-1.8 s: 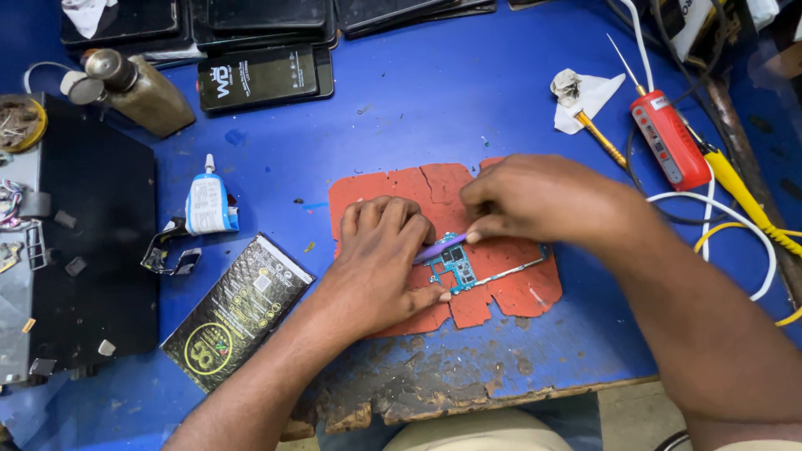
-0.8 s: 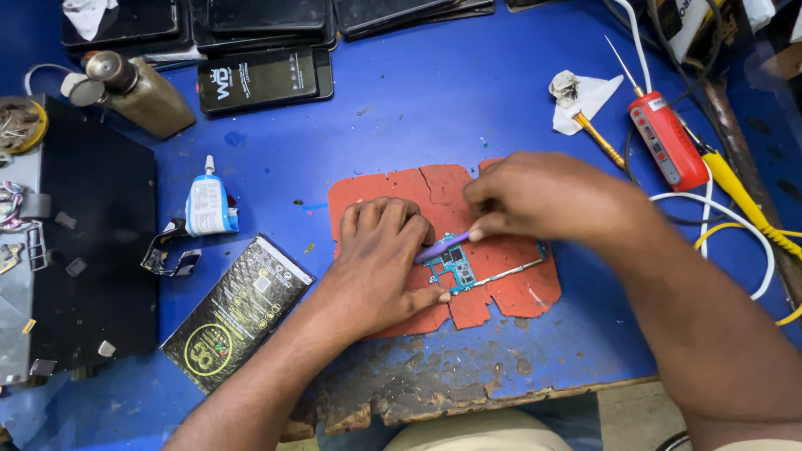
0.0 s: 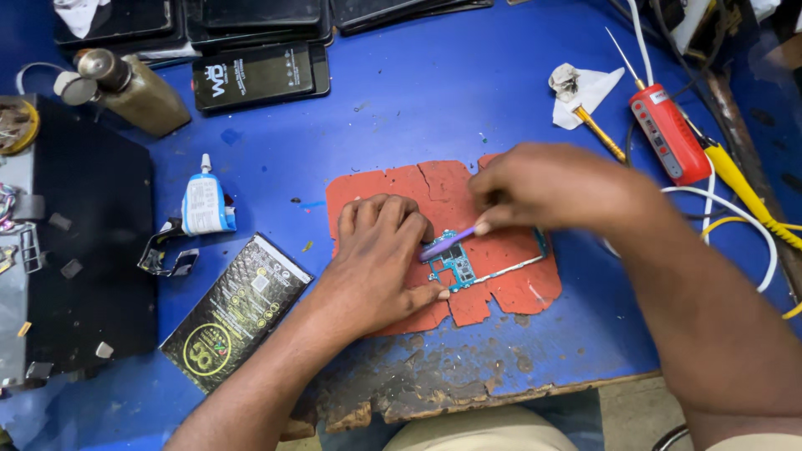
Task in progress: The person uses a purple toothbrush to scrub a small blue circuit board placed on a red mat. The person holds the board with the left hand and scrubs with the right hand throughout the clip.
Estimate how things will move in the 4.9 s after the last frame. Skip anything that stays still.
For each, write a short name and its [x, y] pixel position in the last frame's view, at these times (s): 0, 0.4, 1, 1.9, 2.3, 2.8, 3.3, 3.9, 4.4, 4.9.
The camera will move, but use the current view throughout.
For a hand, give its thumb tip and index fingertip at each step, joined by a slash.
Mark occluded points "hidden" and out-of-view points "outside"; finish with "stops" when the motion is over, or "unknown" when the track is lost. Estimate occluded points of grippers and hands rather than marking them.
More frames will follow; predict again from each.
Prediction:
purple toothbrush: [470, 232] [485, 221] [477, 225] [474, 236] [471, 234] [465, 243] [471, 223] [472, 224] [465, 236] [465, 236]
left hand: [440, 296]/[424, 231] [440, 297]/[422, 234] [441, 296]/[422, 235] [441, 300]/[431, 234] [430, 306]/[430, 239] [431, 302]/[437, 238] [426, 303]/[435, 239] stops
right hand: [479, 236]/[490, 214] [487, 229]/[507, 210] [486, 232]/[499, 208] [486, 232]/[494, 209] [479, 227]/[485, 206] [471, 238]/[470, 218] [466, 222]/[471, 197] [469, 225]/[476, 212] [472, 226]/[471, 212] [473, 230]/[473, 213]

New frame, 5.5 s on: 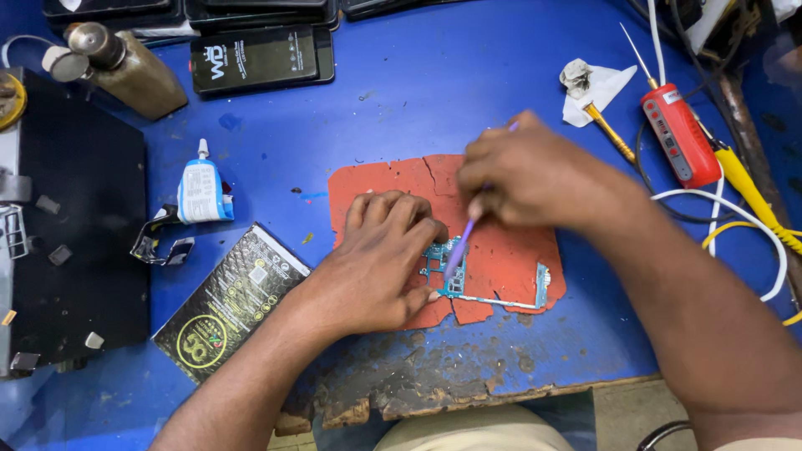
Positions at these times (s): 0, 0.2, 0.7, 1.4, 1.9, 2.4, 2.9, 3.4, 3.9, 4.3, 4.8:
purple toothbrush: [471, 223] [482, 208] [462, 245] [475, 210] [465, 251] [480, 225] [462, 264] [481, 216] [463, 248] [462, 247] [475, 205]
right hand: [479, 217]/[477, 207] [478, 209]/[478, 192] [481, 224]/[482, 211] [479, 211]/[477, 194] [483, 231]/[472, 220] [472, 227]/[478, 209] [475, 241]/[473, 224] [484, 219]/[486, 200] [478, 228]/[478, 211] [475, 225]/[476, 208] [479, 202]/[485, 186]

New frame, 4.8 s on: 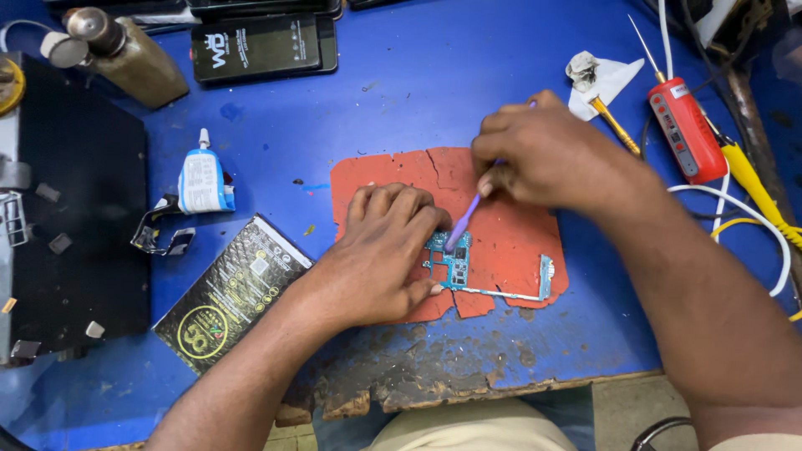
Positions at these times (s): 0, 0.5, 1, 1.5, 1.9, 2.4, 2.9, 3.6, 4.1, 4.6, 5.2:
purple toothbrush: [477, 199] [469, 194] [444, 227] [485, 191] [483, 204] [469, 245] [488, 202] [478, 210] [467, 235] [480, 207] [483, 212]
left hand: [432, 290]/[443, 224] [434, 290]/[438, 198] [436, 291]/[437, 196] [433, 290]/[437, 223] stops
right hand: [482, 196]/[488, 180] [469, 191]/[472, 177] [466, 192]/[464, 188] [485, 193]/[490, 178] [490, 199]/[486, 188] [489, 227]/[485, 215] [481, 204]/[484, 187] [478, 212]/[480, 201] [483, 224]/[482, 214] [484, 209]/[485, 198] [479, 212]/[488, 198]

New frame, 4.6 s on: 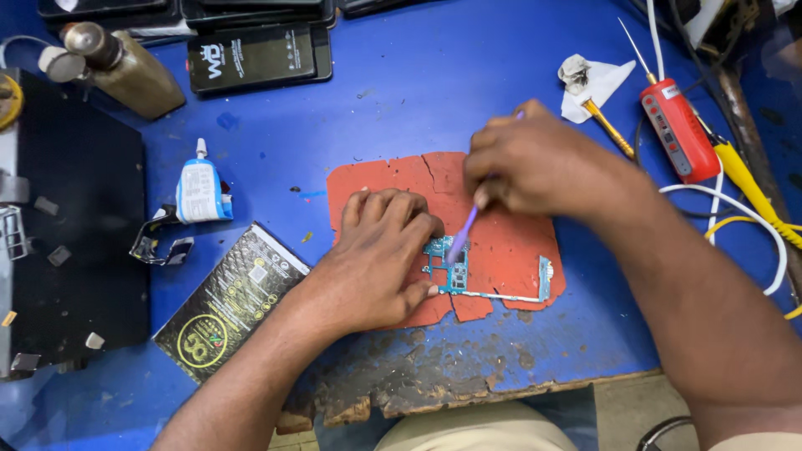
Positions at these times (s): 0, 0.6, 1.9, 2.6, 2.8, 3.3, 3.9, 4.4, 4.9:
purple toothbrush: [475, 210] [478, 215] [474, 204] [465, 222] [482, 197] [462, 235] [474, 215] [474, 216] [465, 242]

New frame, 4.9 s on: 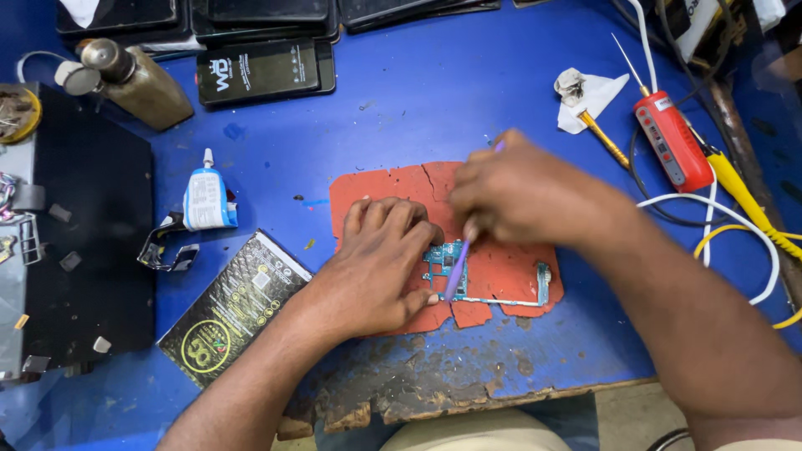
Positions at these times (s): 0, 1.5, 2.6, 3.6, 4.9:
purple toothbrush: [466, 246] [479, 220] [464, 241] [488, 177] [484, 198]
small blue circuit board: [454, 269] [455, 267] [462, 270] [442, 283] [439, 228]
left hand: [433, 302]/[435, 237] [430, 300]/[436, 236] [434, 300]/[443, 234] [391, 167]/[375, 175] [440, 264]/[431, 201]
right hand: [482, 229]/[475, 217] [480, 221]/[479, 211] [476, 230]/[472, 224] [503, 169]/[506, 157] [495, 211]/[487, 197]

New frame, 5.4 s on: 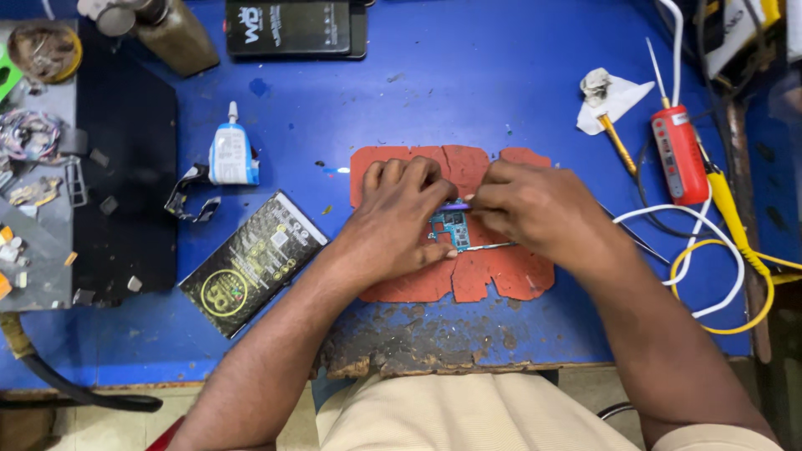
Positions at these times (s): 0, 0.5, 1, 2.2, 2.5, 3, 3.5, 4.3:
purple toothbrush: [464, 205] [502, 202] [479, 208] [502, 206] [510, 210] [478, 220] [507, 215] [482, 234]
right hand: [496, 216]/[493, 204] [512, 214]/[505, 202] [515, 215]/[510, 204] [517, 221]/[508, 207] [528, 224]/[519, 211] [518, 231]/[506, 216] [525, 228]/[515, 215] [521, 239]/[509, 227]

